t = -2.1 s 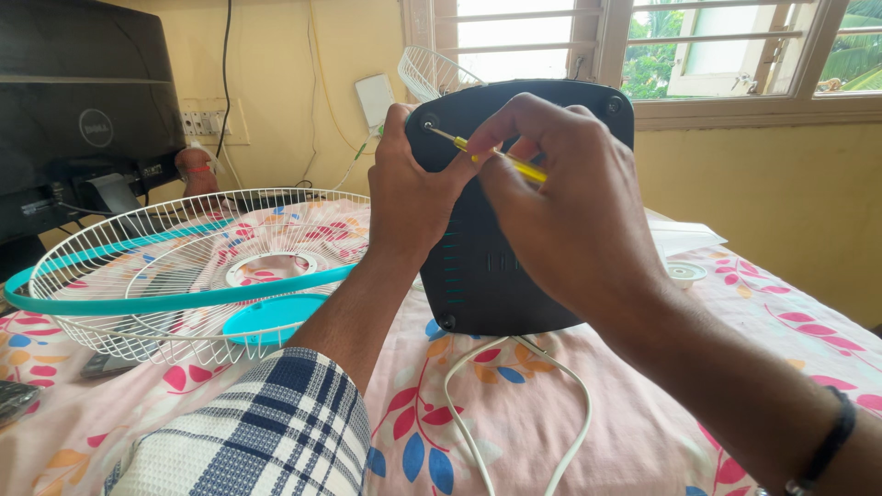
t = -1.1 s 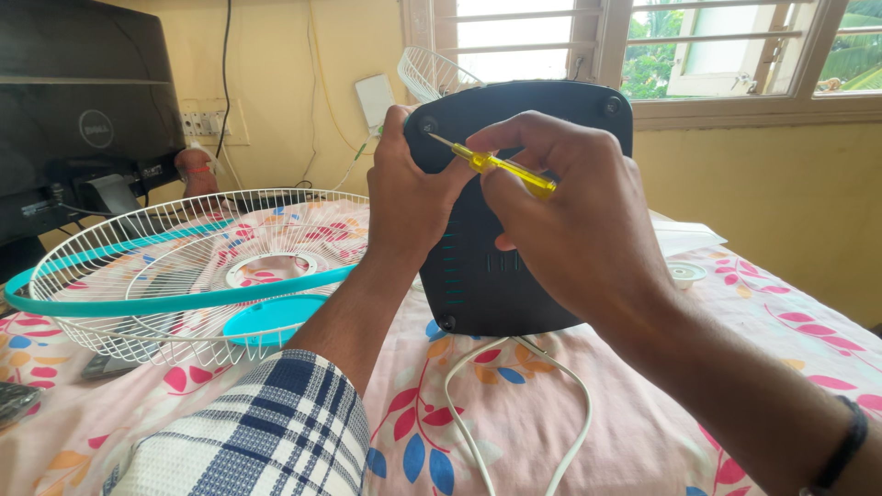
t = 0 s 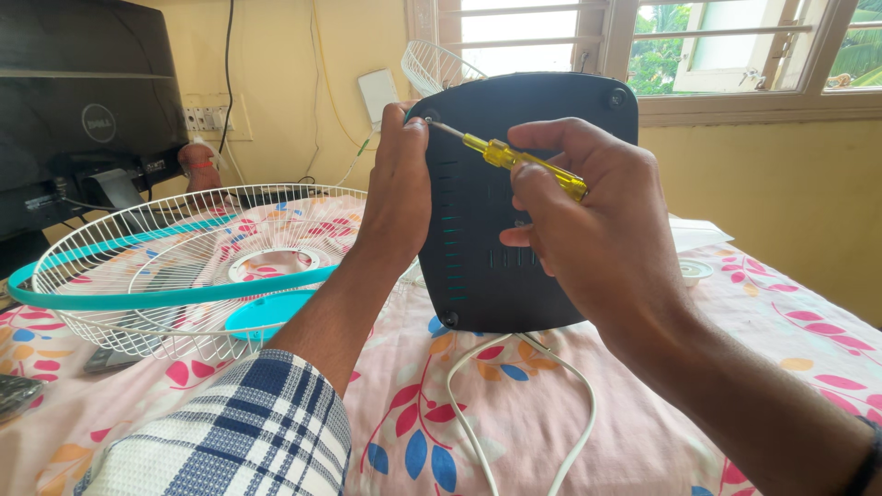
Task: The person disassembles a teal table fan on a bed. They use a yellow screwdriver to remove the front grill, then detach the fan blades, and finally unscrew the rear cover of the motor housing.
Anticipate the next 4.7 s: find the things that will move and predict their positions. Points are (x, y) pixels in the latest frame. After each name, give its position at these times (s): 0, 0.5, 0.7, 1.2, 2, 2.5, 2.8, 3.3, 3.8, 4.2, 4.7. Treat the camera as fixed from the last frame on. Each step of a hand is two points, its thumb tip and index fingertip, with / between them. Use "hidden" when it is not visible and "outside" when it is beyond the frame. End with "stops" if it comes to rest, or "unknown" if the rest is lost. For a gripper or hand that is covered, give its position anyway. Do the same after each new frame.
yellow screwdriver: (507, 157) (497, 154) (495, 154) (493, 150) (484, 146) (488, 150) (492, 146) (498, 148) (502, 147) (496, 149) (504, 155)
table fan with black base: (510, 207) (503, 209) (502, 213) (498, 221) (494, 211) (490, 214) (494, 215) (502, 211) (499, 213) (500, 226) (503, 209)
right hand: (524, 170)/(506, 147) (505, 156)/(494, 145) (504, 162)/(499, 142) (492, 160)/(490, 121) (476, 135)/(481, 112) (487, 161)/(486, 141) (494, 151)/(486, 131) (511, 145)/(512, 152) (514, 139)/(509, 154) (498, 156)/(496, 143) (509, 155)/(502, 152)

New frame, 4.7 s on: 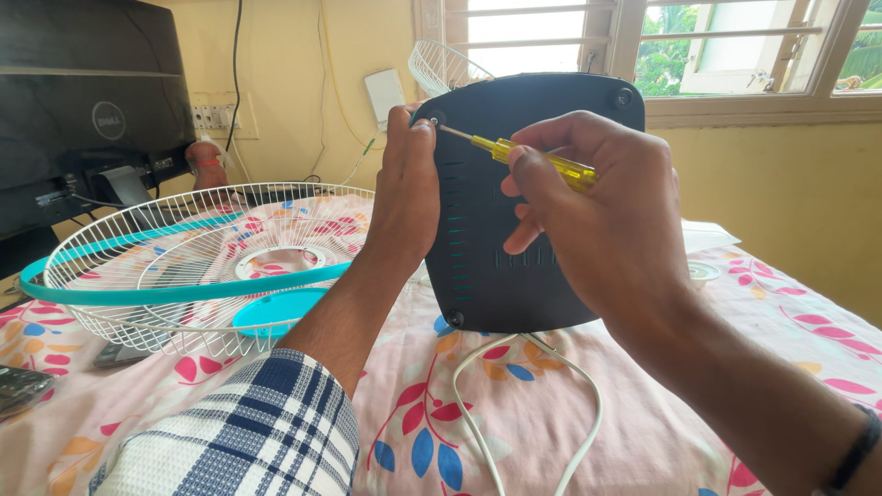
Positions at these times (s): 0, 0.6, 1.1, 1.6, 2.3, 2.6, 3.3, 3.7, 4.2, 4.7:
yellow screwdriver: (513, 152) (508, 148) (501, 153) (504, 158) (490, 130) (490, 145) (498, 169) (498, 148) (509, 149) (505, 161)
table fan with black base: (510, 207) (513, 199) (496, 204) (499, 205) (486, 224) (489, 224) (488, 230) (497, 223) (504, 213) (497, 222)
left hand: (418, 124)/(434, 118) (418, 123)/(435, 120) (419, 123)/(436, 117) (420, 126)/(439, 121) (462, 154)/(438, 125) (462, 150)/(436, 112) (423, 119)/(444, 105) stops
right hand: (518, 151)/(510, 149) (518, 144)/(506, 145) (509, 150)/(499, 167) (512, 145)/(499, 169) (489, 133)/(507, 116) (494, 153)/(491, 132) (473, 177)/(492, 164) (493, 152)/(514, 129) (503, 165)/(518, 129) (507, 173)/(520, 155)

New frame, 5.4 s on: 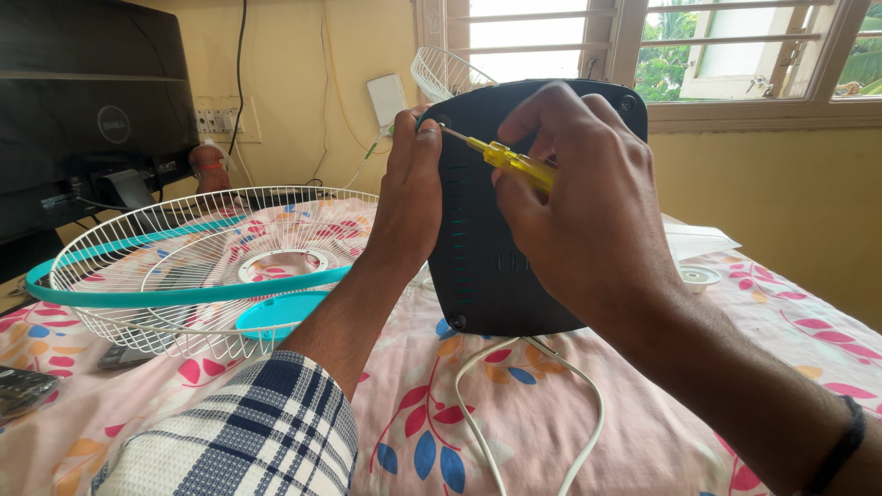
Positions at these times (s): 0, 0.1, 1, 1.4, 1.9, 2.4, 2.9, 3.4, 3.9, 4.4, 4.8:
yellow screwdriver: (503, 157) (503, 157) (485, 152) (497, 158) (504, 148) (498, 168) (511, 165) (721, 236) (627, 331) (622, 337) (622, 337)
table fan with black base: (496, 220) (496, 221) (492, 222) (493, 224) (508, 215) (487, 226) (508, 215) (528, 210) (526, 210) (523, 214) (492, 229)
left hand: (424, 127)/(445, 121) (425, 126)/(444, 120) (424, 127)/(442, 119) (425, 130)/(445, 119) (424, 132)/(443, 121) (424, 131)/(444, 120) (424, 126)/(441, 120) (423, 123)/(433, 119) (422, 125)/(432, 116) (431, 123)/(446, 104) (431, 130)/(443, 100)
right hand: (505, 169)/(511, 142) (510, 174)/(513, 148) (492, 159)/(500, 143) (500, 170)/(501, 143) (507, 162)/(506, 126) (503, 183)/(507, 154) (523, 183)/(506, 149) (725, 252)/(731, 246) (625, 335)/(634, 327) (535, 164)/(535, 156) (464, 138)/(453, 92)

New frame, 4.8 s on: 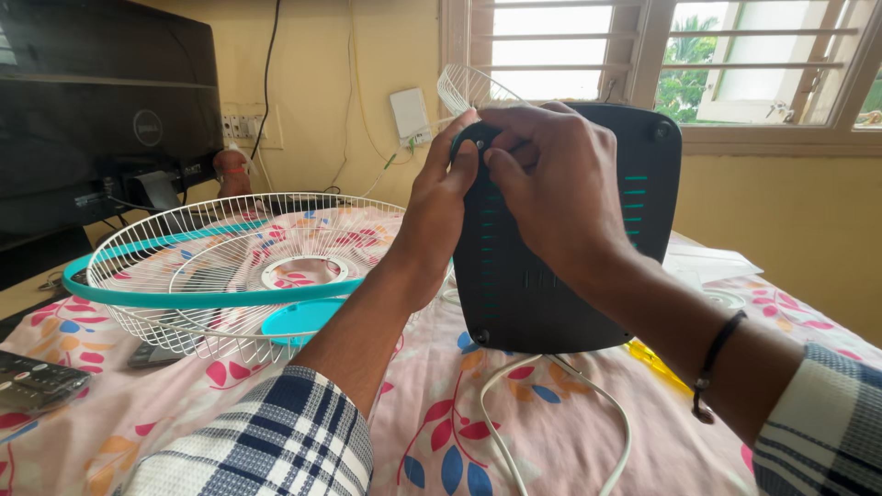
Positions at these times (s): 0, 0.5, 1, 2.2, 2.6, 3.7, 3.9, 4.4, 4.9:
table fan with black base: (521, 245) (520, 257) (516, 261) (569, 223) stops
black rubber foot: (481, 142) (480, 144) (482, 145) (560, 184) (567, 191) (566, 229) (569, 243) (637, 299) (650, 314)
small metal screw: (480, 143) hidden hidden hidden hidden hidden hidden (589, 283) (641, 303)
left hand: (465, 146)/(475, 117) (467, 148)/(458, 110) (467, 152)/(463, 116) (520, 201)/(516, 180) (553, 216)/(552, 198) (554, 228)/(559, 235) (555, 250)/(560, 253) (584, 288)/(572, 268) (633, 299)/(631, 261)
right hand: (498, 155)/(489, 111) (489, 148)/(492, 132) (488, 154)/(493, 135) (564, 194)/(565, 174) (572, 200)/(561, 195) (568, 241)/(562, 238) (581, 249)/(570, 254) (660, 294)/(641, 284) (665, 300)/(634, 302)

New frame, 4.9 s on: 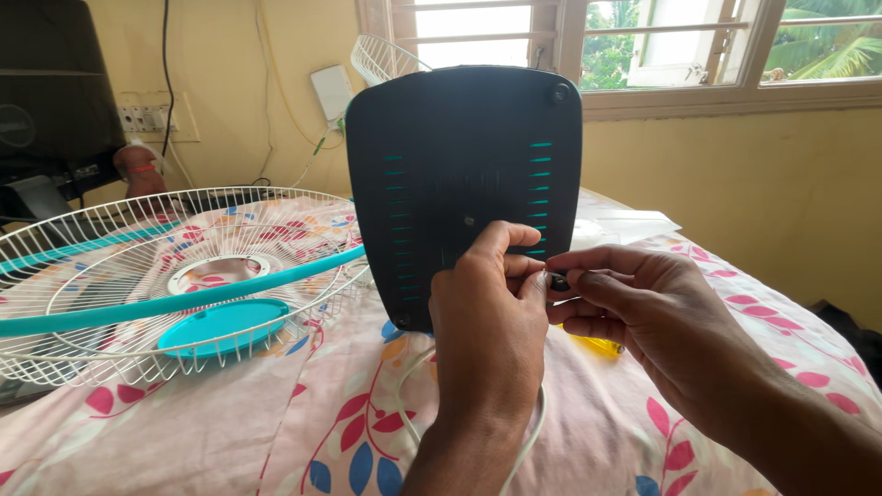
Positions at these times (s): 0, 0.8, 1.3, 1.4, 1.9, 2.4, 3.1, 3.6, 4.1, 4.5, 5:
yellow screwdriver: (597, 343) (597, 343) (597, 343) (597, 343) (597, 343) (597, 343) (597, 343) (597, 343) (597, 343) (579, 328) (586, 277)
black rubber foot: (558, 281) hidden hidden hidden hidden (313, 358) stops
small metal screw: (547, 271) (502, 287) hidden hidden hidden hidden hidden hidden hidden hidden hidden
left hand: (540, 268)/(537, 230) (492, 290)/(485, 256) (295, 359)/(295, 328) (293, 364)/(290, 339) (304, 356)/(296, 340) (296, 361)/(294, 342) (294, 352)/(300, 335) (296, 359)/(294, 342) (284, 365)/(288, 342) (280, 365)/(278, 348) (278, 334)/(277, 329)
right hand: (573, 266)/(549, 271) (525, 278)/(526, 294) (377, 346)/(387, 323) (366, 339)/(372, 314) (333, 355)/(314, 301) (354, 360)/(341, 309) (362, 353)/(346, 325) (509, 304)/(497, 296) (588, 325)/(592, 294) (598, 333)/(600, 310) (596, 283)/(609, 279)

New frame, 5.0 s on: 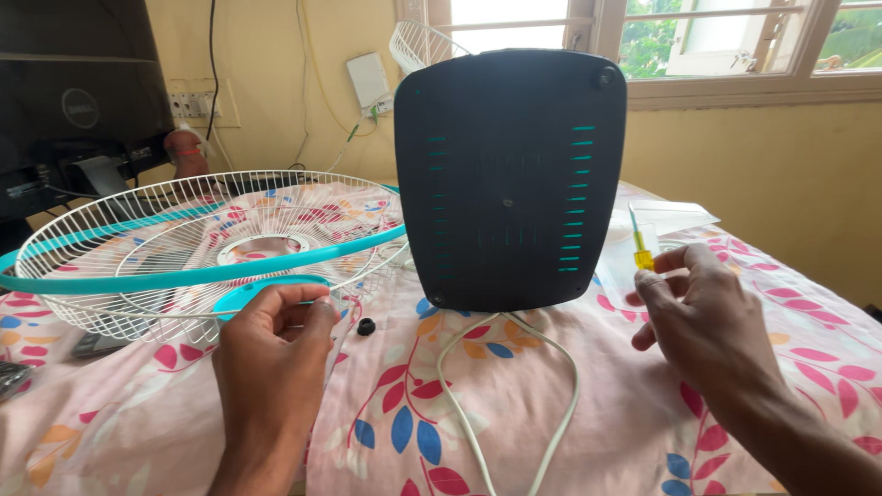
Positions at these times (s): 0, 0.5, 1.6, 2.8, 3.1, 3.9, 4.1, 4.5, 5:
yellow screwdriver: (644, 259) hidden (520, 291) (488, 290) (483, 292) (484, 293) (483, 293) (484, 294) (471, 300)
table fan with black base: (509, 180) (509, 180) (498, 151) (513, 158) stops
left hand: (329, 306)/(327, 303) (423, 231)/(382, 202) (439, 177)/(479, 205) (433, 211)/(452, 218) stops
right hand: (641, 273)/(654, 270) (617, 280)/(631, 261) (522, 303)/(519, 287) (495, 287)/(498, 270) (492, 289)/(493, 275) (486, 291)/(487, 275) (486, 291)/(487, 276) (489, 291)/(490, 277) (472, 309)/(481, 292)

